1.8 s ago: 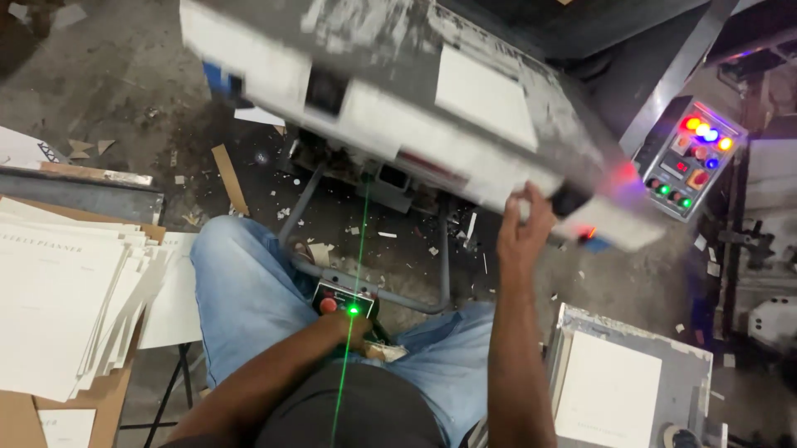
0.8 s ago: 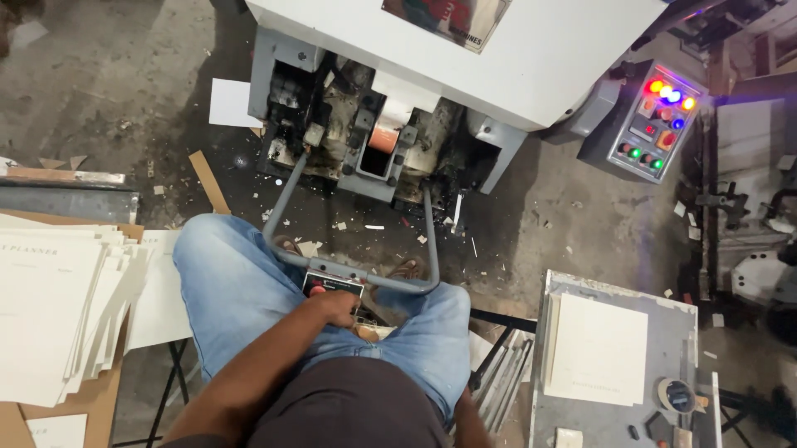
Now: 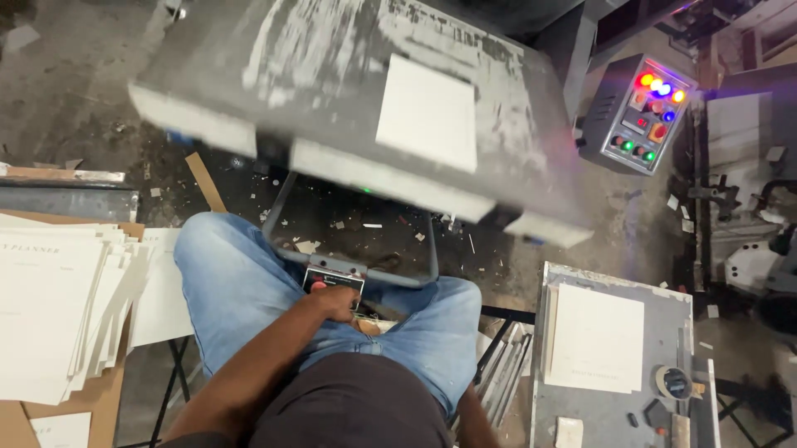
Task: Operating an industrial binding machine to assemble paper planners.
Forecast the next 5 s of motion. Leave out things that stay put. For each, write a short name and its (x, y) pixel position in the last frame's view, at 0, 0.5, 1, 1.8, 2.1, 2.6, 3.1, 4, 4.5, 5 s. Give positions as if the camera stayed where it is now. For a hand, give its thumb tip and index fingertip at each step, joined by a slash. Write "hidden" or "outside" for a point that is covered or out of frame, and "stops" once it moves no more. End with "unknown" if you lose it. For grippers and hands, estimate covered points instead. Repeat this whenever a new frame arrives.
cream planner sheets: (428, 112) (428, 112) (428, 112) (394, 149) (370, 168) (294, 222) outside hidden hidden hidden
left hand: (350, 325)/(356, 305) (355, 321)/(358, 307) (378, 305)/(378, 296) (348, 240)/(363, 249) (354, 231)/(369, 240) (296, 237)/(299, 239) (34, 310)/(30, 309) unknown
right hand: (453, 380)/(448, 375) (473, 349)/(472, 345) (463, 195)/(463, 185) (435, 138)/(431, 129) (426, 163)/(422, 151) (432, 179)/(437, 165) (438, 186)/(442, 176) (508, 249)/(512, 240) (550, 326)/(583, 315) (565, 330)/(577, 320)

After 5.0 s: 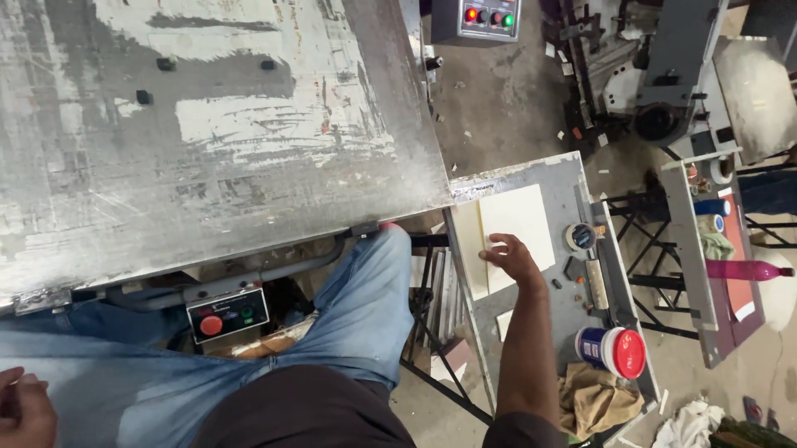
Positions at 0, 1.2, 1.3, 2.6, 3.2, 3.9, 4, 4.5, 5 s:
cream planner sheets: (517, 236) (252, 231) (261, 230) (285, 177) (289, 177) (286, 168) (287, 166) (286, 156) (268, 145)
left hand: (31, 392)/(23, 383) (251, 267)/(275, 271) (257, 276)/(275, 273) (197, 202)/(184, 181) (199, 212)/(196, 197) (177, 181)/(171, 162) (172, 172)/(173, 150) (250, 217)/(251, 217) (231, 208)/(229, 201)
right hand: (481, 255)/(490, 238) (316, 268)/(301, 260) (319, 277)/(317, 257) (347, 188)/(350, 170) (350, 184)/(354, 161) (372, 169)/(368, 157) (375, 181)/(371, 170) (353, 191)/(352, 188) (336, 183)/(333, 184)

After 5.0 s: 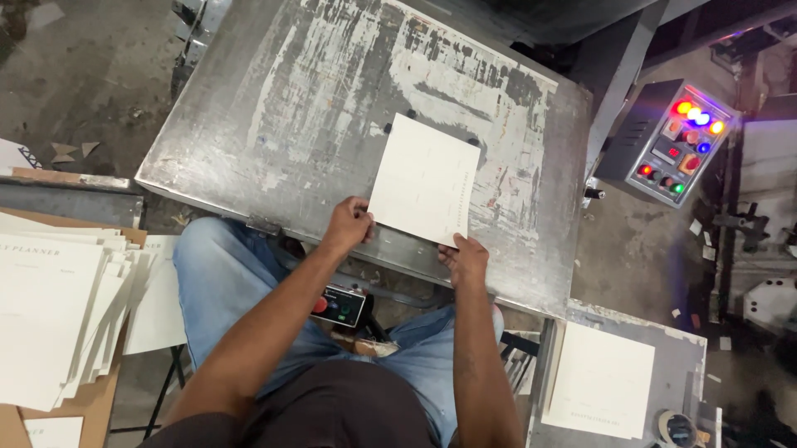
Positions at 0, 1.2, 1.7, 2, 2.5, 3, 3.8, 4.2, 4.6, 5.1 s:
left hand: (372, 214)/(372, 207) (365, 227)/(357, 201) (377, 267)/(380, 264) (381, 239)/(384, 240) (368, 215)/(371, 217) (371, 217)/(372, 214) (368, 227)/(364, 204) stops
right hand: (458, 235)/(454, 234) (455, 208)/(460, 202) (465, 207)/(466, 200) (467, 209)/(469, 202) (466, 211)/(468, 208) (444, 251)/(451, 233) (443, 253)/(453, 227) (444, 252)/(452, 226) (443, 253)/(456, 225) (443, 254)/(463, 221)

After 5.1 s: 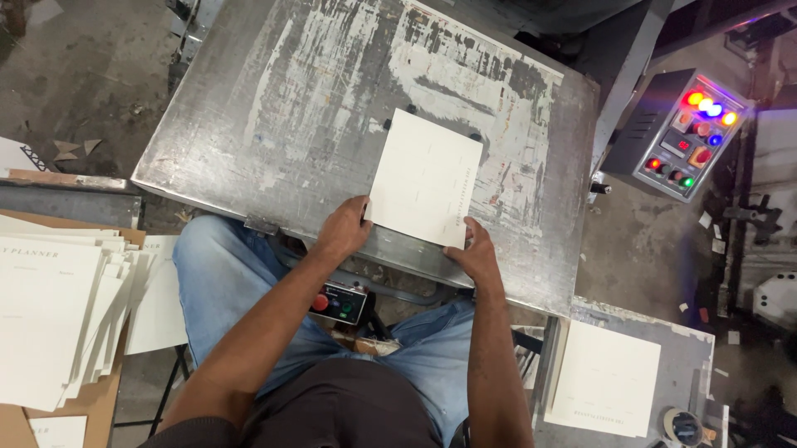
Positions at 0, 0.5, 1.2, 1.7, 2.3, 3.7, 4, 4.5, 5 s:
left hand: (369, 223)/(365, 198) (370, 249)/(371, 247) (343, 334)/(346, 322) (350, 332)/(350, 323) (361, 349)/(356, 328) (360, 334)/(362, 318) (362, 332)/(364, 316) (364, 331)/(365, 314) (389, 319)/(388, 312)
right hand: (446, 251)/(468, 218) (444, 250)/(462, 220) (445, 222)/(462, 209) (452, 205)/(474, 190) (510, 283)/(525, 271) (430, 431)/(423, 417) (430, 413)/(425, 403) (491, 360)/(489, 358) (469, 185)/(472, 173)

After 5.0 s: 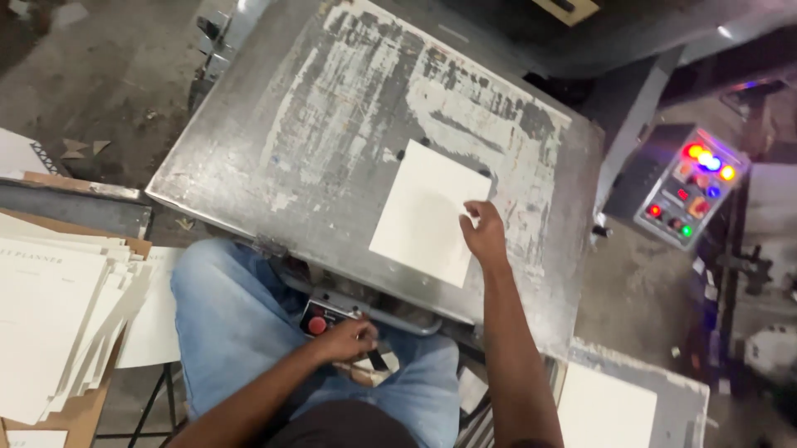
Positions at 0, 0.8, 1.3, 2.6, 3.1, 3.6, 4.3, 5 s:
cream planner sheets: (430, 213) (421, 239) (402, 284) outside hidden hidden hidden hidden
cream planner sheets: (610, 408) (610, 408) (610, 408) (610, 408) (610, 408) (610, 408) (618, 411) (646, 401)
left hand: (375, 345)/(375, 338) (358, 304)/(364, 304) (373, 275)/(377, 274) (24, 325)/(33, 335) unknown
right hand: (465, 216)/(469, 204) (444, 196)/(447, 183) (438, 226)/(441, 208) (446, 253)/(449, 242) (465, 283)/(475, 272) (558, 372)/(592, 370) (570, 399)/(585, 391) (622, 399)/(622, 400)

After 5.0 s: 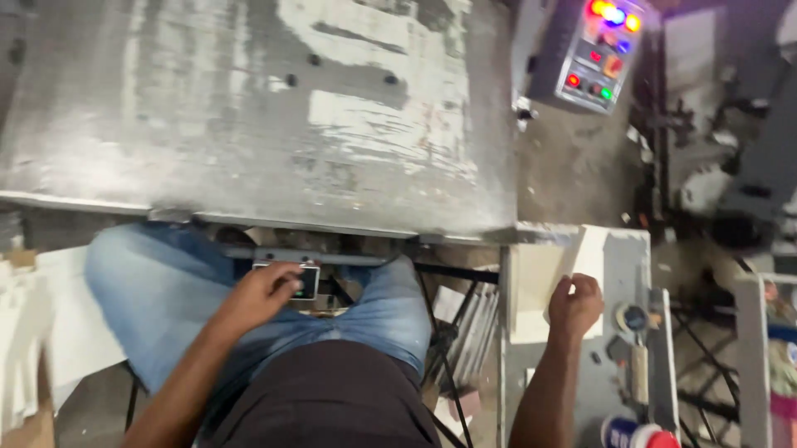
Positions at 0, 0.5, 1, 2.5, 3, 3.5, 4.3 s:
cream planner sheets: (583, 271) (332, 219) (343, 219) (370, 174) (364, 175) (372, 168) (358, 145)
left hand: (298, 284)/(300, 271) (312, 247)/(331, 256) (325, 260)/(335, 257) (296, 185)/(298, 170) (293, 185)/(294, 172) (287, 147)/(287, 124) (313, 189)/(317, 184)
right hand: (565, 278)/(567, 279) (379, 268)/(372, 262) (387, 255)/(388, 240) (407, 200)/(418, 178) (435, 185)/(441, 163) (442, 193)/(437, 187) (402, 193)/(397, 191)

